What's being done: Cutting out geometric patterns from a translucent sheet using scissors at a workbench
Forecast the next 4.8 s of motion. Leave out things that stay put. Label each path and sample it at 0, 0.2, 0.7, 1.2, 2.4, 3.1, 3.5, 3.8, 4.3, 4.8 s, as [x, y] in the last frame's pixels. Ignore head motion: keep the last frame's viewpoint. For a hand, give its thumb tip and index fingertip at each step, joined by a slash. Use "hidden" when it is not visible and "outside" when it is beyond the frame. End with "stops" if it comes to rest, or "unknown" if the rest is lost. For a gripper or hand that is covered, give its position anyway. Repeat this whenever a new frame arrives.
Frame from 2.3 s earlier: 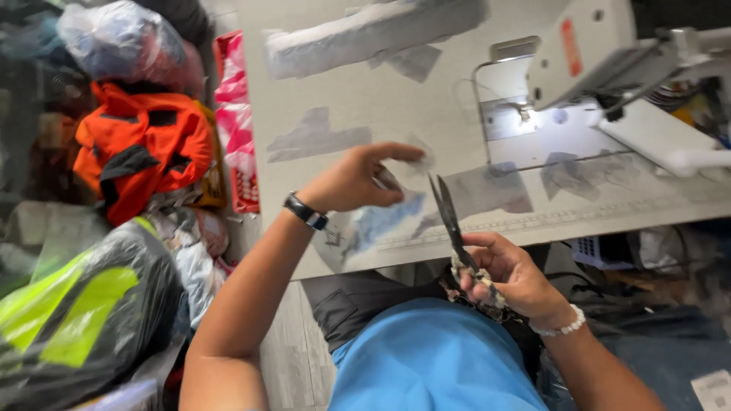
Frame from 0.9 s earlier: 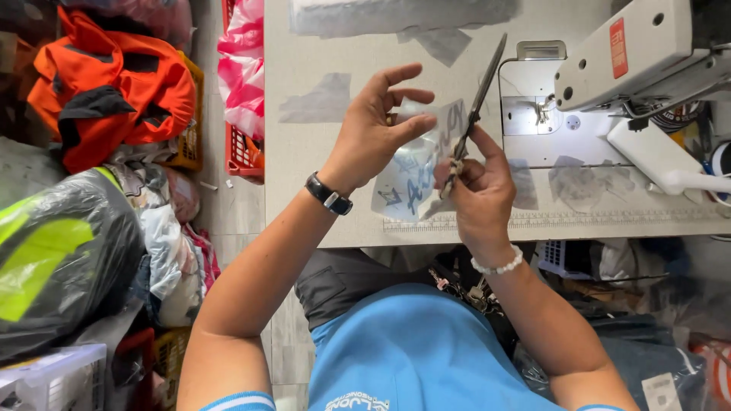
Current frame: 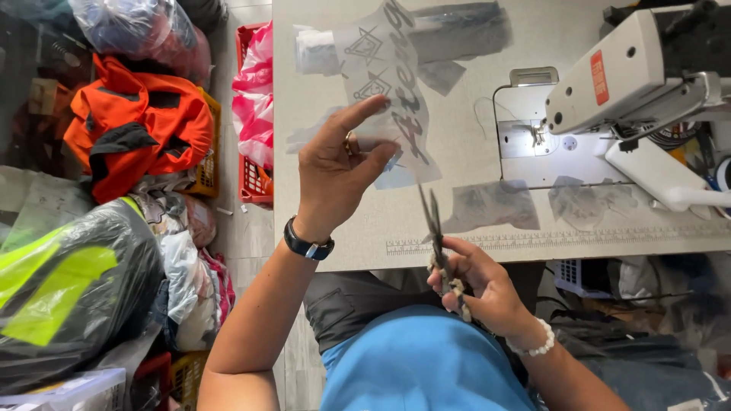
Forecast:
scissors with fabric-wrapped handles: [440, 251] [440, 242] [444, 227] [449, 227] [473, 259] [469, 264] [496, 237] [543, 217] [625, 206] [676, 214]
translucent sheet with lettering and geometric emblems: [386, 97] [402, 89] [421, 91] [431, 93] [487, 186] [490, 204] [471, 163] [499, 175] [473, 151] [434, 171]
small translucent cutout: hidden hidden hidden hidden hidden hidden hidden hidden [582, 209] [602, 205]
left hand: [394, 146]/[377, 99] [408, 152]/[392, 102] [426, 165]/[418, 115] [432, 179]/[426, 128] [438, 220]/[469, 199] [444, 238]/[476, 208] [453, 225]/[461, 177] [487, 235]/[496, 191] [465, 205]/[455, 173] [410, 191]/[397, 157]
right hand: [439, 300]/[441, 237] [439, 299]/[441, 229] [444, 285]/[448, 223] [446, 288]/[451, 222] [487, 308]/[469, 243] [493, 298]/[463, 248] [460, 281]/[495, 219] [489, 240]/[538, 210] [578, 218]/[624, 201] [630, 214]/[700, 205]

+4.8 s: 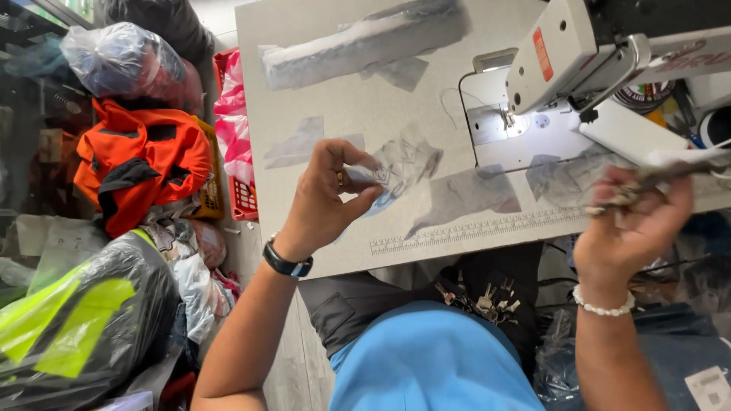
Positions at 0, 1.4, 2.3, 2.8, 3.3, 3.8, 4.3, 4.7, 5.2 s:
scissors with fabric-wrapped handles: [651, 179] [430, 177] [422, 200] [428, 180] [431, 181] [445, 161] [478, 171] [462, 148] [462, 153]
translucent sheet with lettering and geometric emblems: [396, 169] [403, 196] [414, 215] [409, 217] [410, 222] [410, 219] [408, 165] [402, 196] [351, 168]
left hand: [377, 192]/[358, 160] [393, 203]/[388, 188] [403, 208]/[397, 187] [409, 216]/[399, 200] [416, 218]/[405, 207] [421, 226]/[412, 212] [384, 194]/[376, 186] [441, 277]/[415, 220] [360, 184]/[355, 164]
right hand: [605, 185]/[673, 167] [412, 212]/[436, 158] [420, 223]/[441, 180] [417, 222]/[439, 168] [418, 229]/[438, 165] [423, 218]/[447, 158] [459, 232]/[464, 170] [433, 206]/[459, 152] [437, 212]/[458, 153]

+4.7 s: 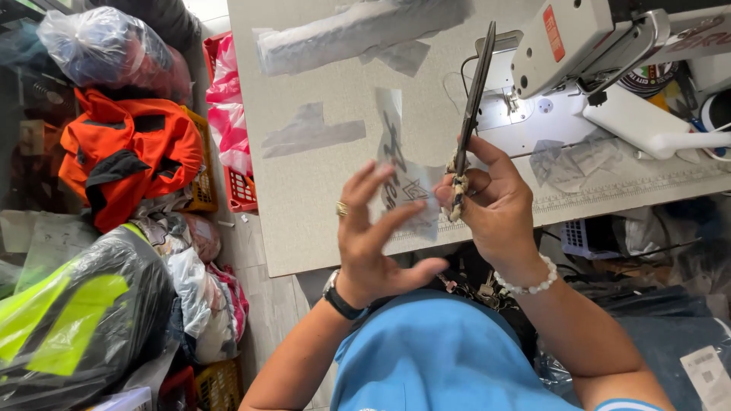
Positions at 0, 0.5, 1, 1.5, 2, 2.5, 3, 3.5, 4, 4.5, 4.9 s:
scissors with fabric-wrapped handles: [467, 131] [468, 137] [444, 227] [447, 228] [426, 220] [439, 205] [443, 240] [448, 228] [412, 245] stops
translucent sheet with lettering and geometric emblems: [405, 183] [355, 154] [362, 150] [384, 149] [375, 157] [385, 192] [376, 208] [338, 178] [348, 171] [352, 167] [361, 168]
left hand: [451, 263]/[423, 206] [365, 170]/[359, 150] [366, 171]/[359, 145] [377, 176]/[379, 151] [388, 179]/[376, 155] [396, 213]/[386, 189] [373, 228]/[378, 203] [342, 205]/[331, 167] [355, 195]/[332, 150] [360, 194]/[338, 150] [370, 201]/[351, 156]
right hand: [438, 192]/[463, 137] [443, 198]/[462, 137] [458, 281]/[441, 217] [461, 273]/[443, 219] [432, 269]/[425, 215] [440, 262]/[432, 201] [457, 293]/[438, 229] [454, 273]/[441, 215] [433, 299]/[414, 240] [429, 292]/[414, 240] [426, 289]/[412, 235]

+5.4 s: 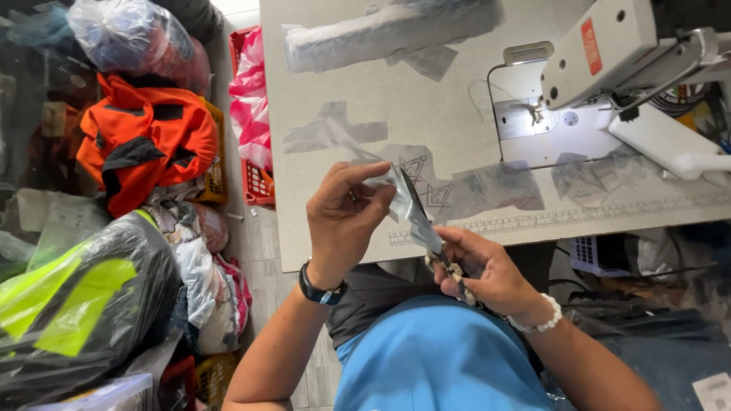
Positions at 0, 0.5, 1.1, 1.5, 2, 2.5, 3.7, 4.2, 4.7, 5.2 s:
scissors with fabric-wrapped handles: [432, 234] [451, 218] [527, 224] [542, 225] [565, 221] [563, 219] [571, 209] [531, 206] [530, 207] [544, 214]
translucent sheet with lettering and geometric emblems: [402, 186] [437, 174] [513, 186] [540, 186] [559, 191] [558, 192] [434, 146] [325, 116] [335, 122] [335, 122]
left hand: [393, 188]/[384, 161] [433, 185]/[415, 170] [530, 195]/[511, 182] [556, 191]/[538, 177] [572, 198]/[552, 184] [569, 200]/[549, 188] [431, 158]/[427, 147] [325, 127]/[254, 93] [329, 139]/[293, 101] [402, 175]/[403, 160]
right hand: [438, 287]/[429, 229] [449, 267]/[446, 217] [515, 253]/[523, 225] [526, 250]/[539, 226] [551, 241]/[562, 219] [552, 241]/[561, 218] [555, 244]/[559, 215] [517, 244]/[520, 214] [514, 243]/[525, 211] [526, 248]/[535, 217]

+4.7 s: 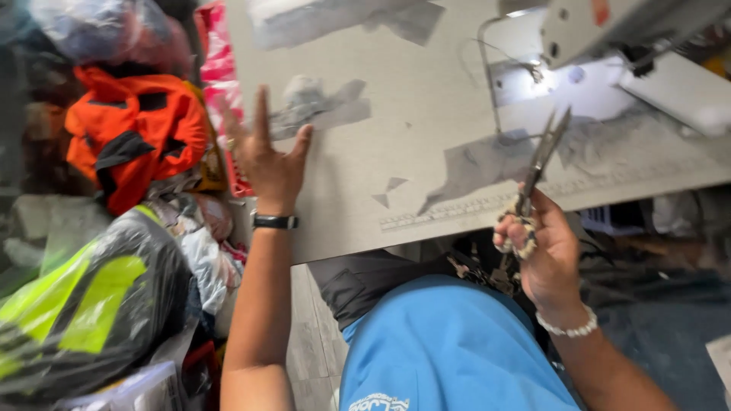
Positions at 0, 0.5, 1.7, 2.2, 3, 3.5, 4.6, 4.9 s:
scissors with fabric-wrapped handles: [530, 183] [546, 189] [592, 190] [539, 198] [460, 218] [453, 216] [441, 207] [449, 218]
translucent sheet with lettering and geometric emblems: [485, 166] [485, 166] [500, 147] [458, 212] [328, 126] [371, 107] [408, 115] [410, 144]
left hand: [310, 124]/[264, 87] [390, 158]/[389, 142] [468, 172]/[464, 133] [423, 248]/[451, 219] [344, 154]/[335, 131] [373, 152]/[355, 121] [400, 164]/[380, 127] [384, 137]/[378, 96]
right hand: [514, 224]/[525, 186] [527, 227]/[537, 192] [565, 225]/[580, 194] [519, 236]/[539, 192] [461, 269]/[460, 214] [457, 277]/[453, 207] [449, 266]/[440, 204] [459, 269]/[449, 210]

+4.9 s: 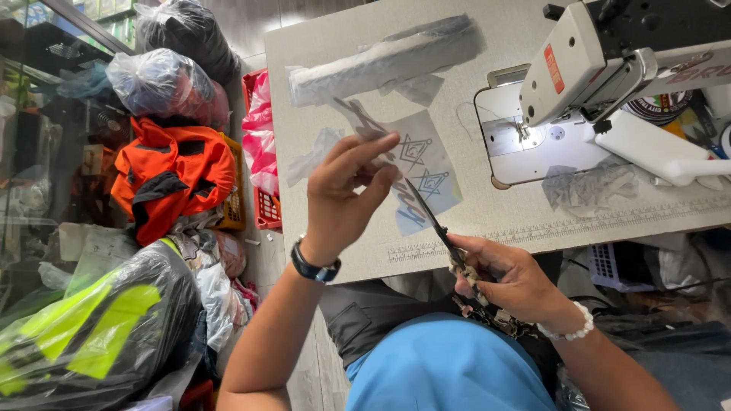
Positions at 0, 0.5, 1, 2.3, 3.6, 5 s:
scissors with fabric-wrapped handles: [449, 245] [449, 238] [447, 227] [531, 230] [536, 239] [485, 242]
translucent sheet with lettering and geometric emblems: [411, 166] [430, 178] [447, 178] [540, 204] [542, 198] [434, 208]
left hand: [393, 169]/[390, 137] [413, 183]/[410, 146] [426, 185]/[410, 158] [532, 208]/[514, 187] [537, 206]/[521, 185] [437, 219]/[446, 203]
right hand: [458, 291]/[449, 238] [454, 290]/[446, 234] [447, 281]/[443, 230] [520, 266]/[522, 235] [521, 263]/[535, 239] [495, 291]/[490, 244]

